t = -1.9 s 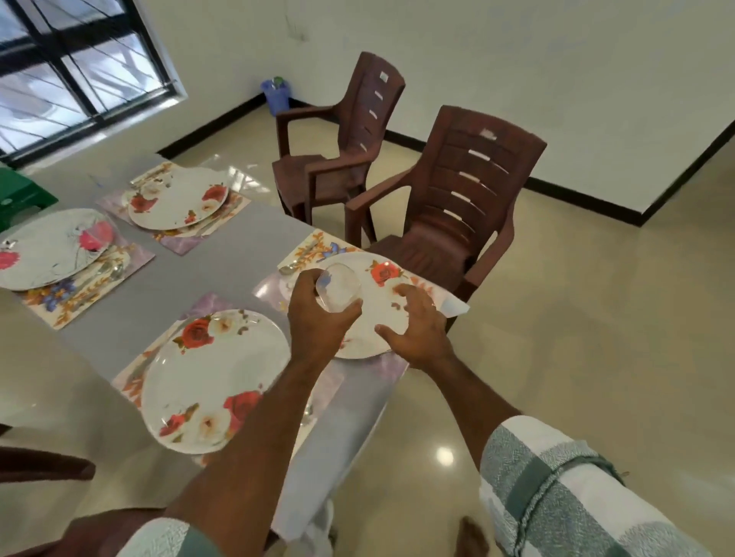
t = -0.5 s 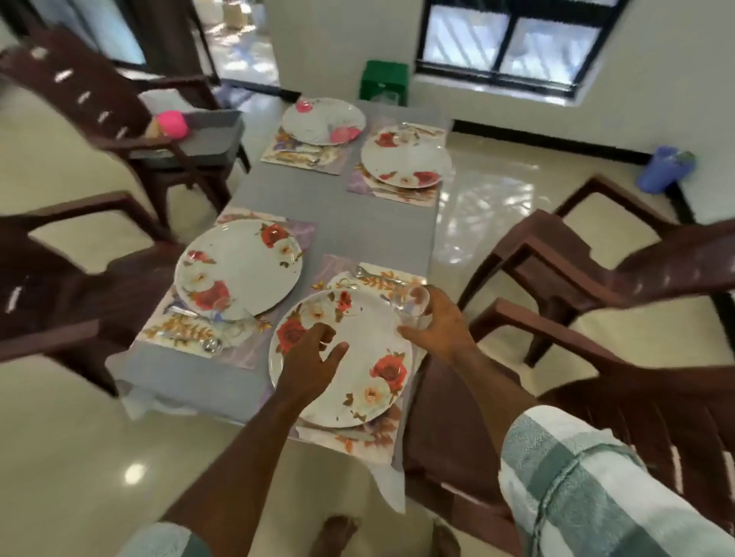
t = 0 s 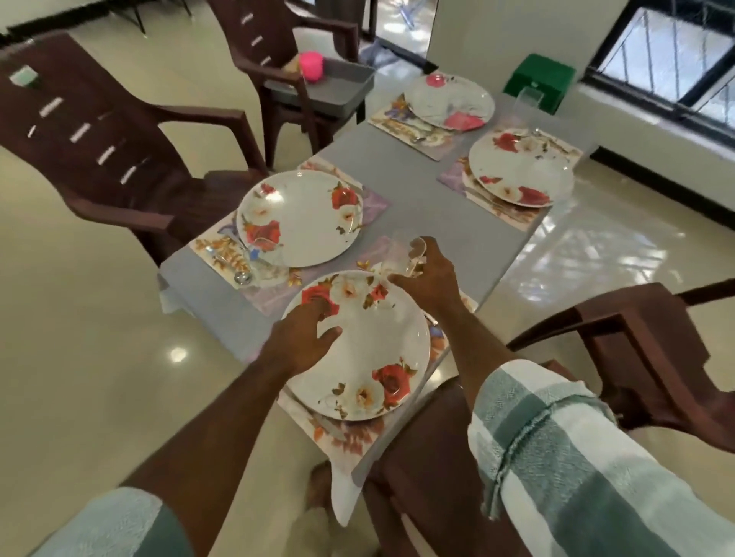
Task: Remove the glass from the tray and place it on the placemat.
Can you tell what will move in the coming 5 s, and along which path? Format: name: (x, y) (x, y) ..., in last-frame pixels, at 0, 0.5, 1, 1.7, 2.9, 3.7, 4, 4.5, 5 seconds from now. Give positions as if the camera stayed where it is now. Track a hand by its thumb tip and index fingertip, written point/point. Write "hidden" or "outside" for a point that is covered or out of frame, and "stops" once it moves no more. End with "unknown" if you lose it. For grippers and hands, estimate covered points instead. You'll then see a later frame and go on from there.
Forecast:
clear drinking glass: (404, 257) (385, 238) (382, 240) (373, 264) hidden hidden hidden hidden hidden
left hand: (339, 330)/(333, 311) (341, 299)/(334, 287) (339, 294)/(335, 281) (316, 350)/(309, 315) outside outside outside outside outside
right hand: (386, 279)/(410, 248) (369, 253)/(389, 228) (364, 254)/(393, 228) (359, 342)/(369, 312) outside outside outside outside outside

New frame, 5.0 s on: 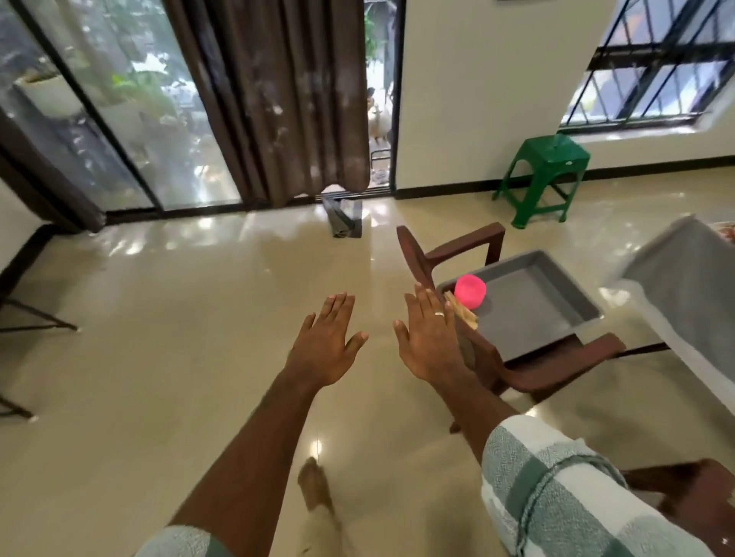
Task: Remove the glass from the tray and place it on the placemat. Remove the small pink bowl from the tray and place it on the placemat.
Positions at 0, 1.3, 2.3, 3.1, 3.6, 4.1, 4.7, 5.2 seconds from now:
small pink bowl: (470, 291) (470, 291) (470, 291) (473, 292) (480, 286) (549, 238) (668, 172) outside
left hand: (363, 328)/(347, 292) (460, 183)/(481, 181) (485, 235)/(500, 249) (479, 286)/(487, 296) (486, 280)/(487, 291) (577, 223)/(558, 241) (679, 151)/(668, 166) outside
right hand: (399, 320)/(408, 296) (459, 198)/(469, 211) (471, 245)/(475, 259) (467, 273)/(468, 295) (476, 279)/(476, 293) (547, 240)/(555, 246) (683, 171)/(680, 176) outside

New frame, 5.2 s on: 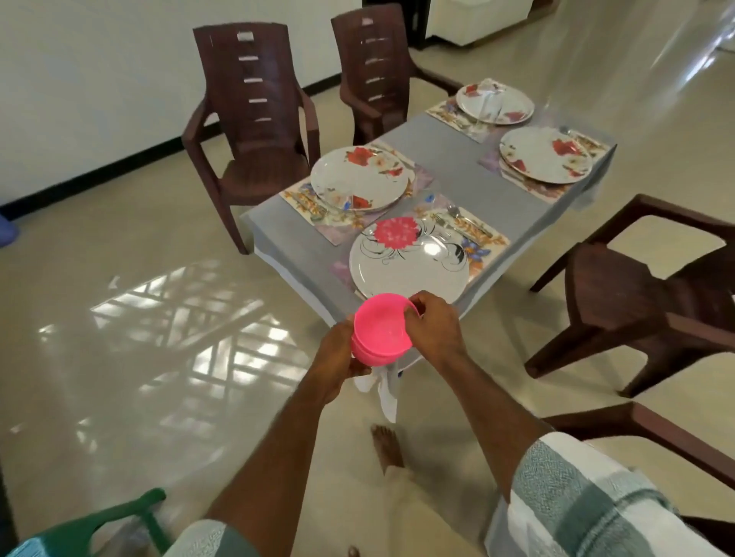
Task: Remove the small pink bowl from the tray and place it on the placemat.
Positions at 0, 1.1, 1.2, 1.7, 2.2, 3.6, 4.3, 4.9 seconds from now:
small pink bowl: (385, 325) (405, 220) (403, 224) stops
small pink bowl: hidden (356, 238) (354, 242) (357, 243) (332, 238) (316, 144) (351, 151) (364, 182)
left hand: (354, 319)/(367, 329) (349, 245)/(344, 234) (345, 250)/(342, 238) (346, 252)/(343, 238) (320, 241)/(319, 235) (300, 117)/(309, 126) (352, 118)/(358, 130) (356, 122)/(360, 135)
right hand: (409, 307)/(407, 307) (422, 209)/(421, 214) (419, 213)/(419, 218) (418, 222)/(427, 218) (365, 227)/(364, 230) (327, 138)/(333, 142) (338, 156)/(337, 155) (347, 182)/(348, 189)

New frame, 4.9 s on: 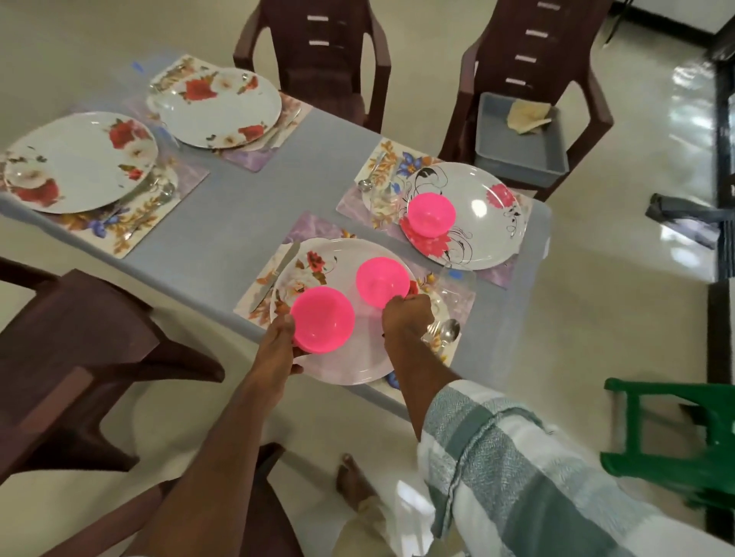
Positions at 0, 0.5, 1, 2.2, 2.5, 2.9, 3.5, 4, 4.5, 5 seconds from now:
small pink bowl: (322, 319) (326, 320) (288, 436) outside outside outside outside outside outside outside
left hand: (289, 312)/(298, 309) (299, 319)/(304, 305) (273, 482)/(260, 458) unknown
right hand: (401, 300)/(404, 299) (400, 309)/(398, 309) (315, 410)/(330, 420) unknown

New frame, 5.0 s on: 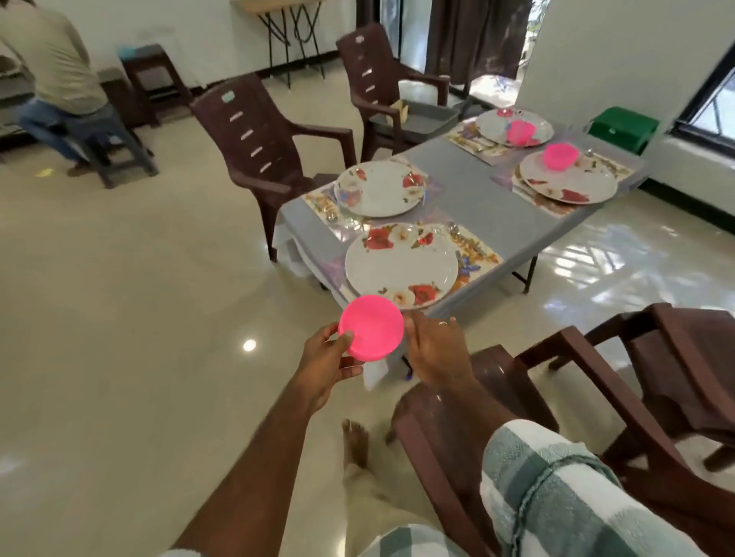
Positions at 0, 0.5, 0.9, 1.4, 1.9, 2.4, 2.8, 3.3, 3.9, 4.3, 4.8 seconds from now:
small pink bowl: (372, 327) (383, 240) (389, 234) (411, 229) stops
small pink bowl: hidden hidden (371, 231) (365, 231) (363, 228) (334, 193) (287, 166) (330, 166) (358, 188) (365, 188) (367, 186)
left hand: (353, 334)/(350, 325) (371, 230)/(365, 233) (375, 224)/(371, 222) (356, 227)/(354, 222) (351, 222)/(351, 223) (316, 176)/(325, 188) (271, 149)/(278, 158) (299, 133)/(311, 141) (333, 154)/(354, 151) (340, 161)/(360, 163) (348, 163)/(368, 165)
right hand: (411, 322)/(412, 324) (404, 229)/(404, 230) (409, 232)/(408, 227) (428, 228)/(431, 228) (427, 226)/(433, 226) (369, 176)/(368, 184) (299, 160)/(302, 162) (328, 163)/(337, 164) (340, 183)/(345, 191) (347, 180)/(347, 189) (356, 180)/(374, 176)

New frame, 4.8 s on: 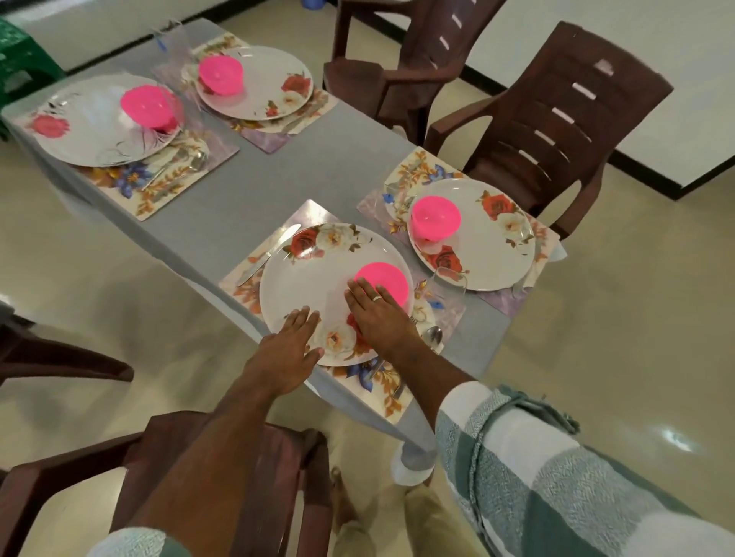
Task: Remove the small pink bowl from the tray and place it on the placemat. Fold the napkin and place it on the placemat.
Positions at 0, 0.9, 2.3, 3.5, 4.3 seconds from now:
left hand: (322, 344)/(314, 306) (266, 469)/(225, 427) unknown
right hand: (356, 319)/(348, 285) (312, 443)/(296, 394) unknown

